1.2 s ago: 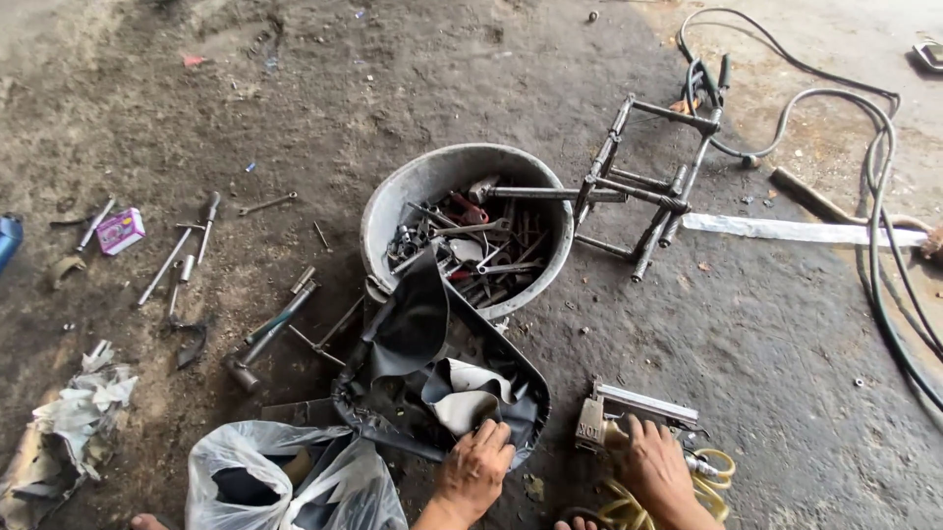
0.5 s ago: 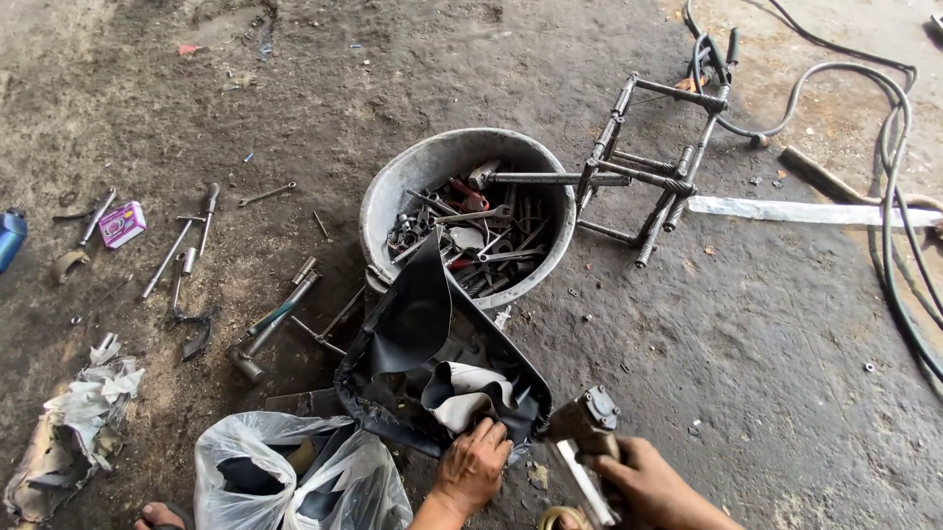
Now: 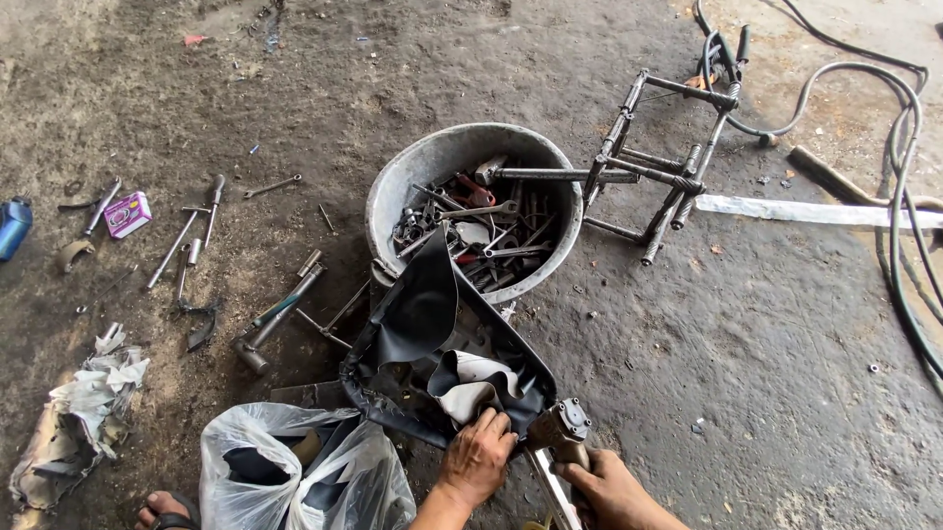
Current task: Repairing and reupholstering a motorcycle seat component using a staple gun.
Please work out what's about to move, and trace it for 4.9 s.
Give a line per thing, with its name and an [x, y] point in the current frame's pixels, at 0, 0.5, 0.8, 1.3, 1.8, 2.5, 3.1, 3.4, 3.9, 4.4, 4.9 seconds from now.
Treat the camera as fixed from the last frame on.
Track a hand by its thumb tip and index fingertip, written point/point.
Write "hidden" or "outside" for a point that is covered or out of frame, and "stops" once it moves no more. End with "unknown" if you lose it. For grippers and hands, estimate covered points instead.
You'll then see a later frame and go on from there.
metal pneumatic staple gun: [561, 453] [555, 448] [556, 450] [596, 452] [563, 450] [540, 439] [645, 421] [646, 427] [584, 441] [570, 427] [587, 426]
left hand: [503, 439]/[508, 434] [483, 444]/[519, 408] [490, 451]/[527, 397] [485, 450]/[518, 398] [487, 442]/[508, 398] [478, 457]/[508, 387] [509, 450]/[503, 388] [500, 459]/[505, 395] [487, 449]/[505, 432] [503, 449]/[505, 449] [500, 455]/[504, 454]
right hand: [558, 469]/[569, 481] [553, 462]/[562, 475] [553, 462]/[563, 475] [597, 461]/[597, 467] [560, 462]/[556, 464] [536, 459]/[547, 475] [649, 443]/[657, 426] [645, 445]/[655, 426] [598, 473]/[585, 427] [573, 448]/[586, 440] [589, 455]/[594, 442]

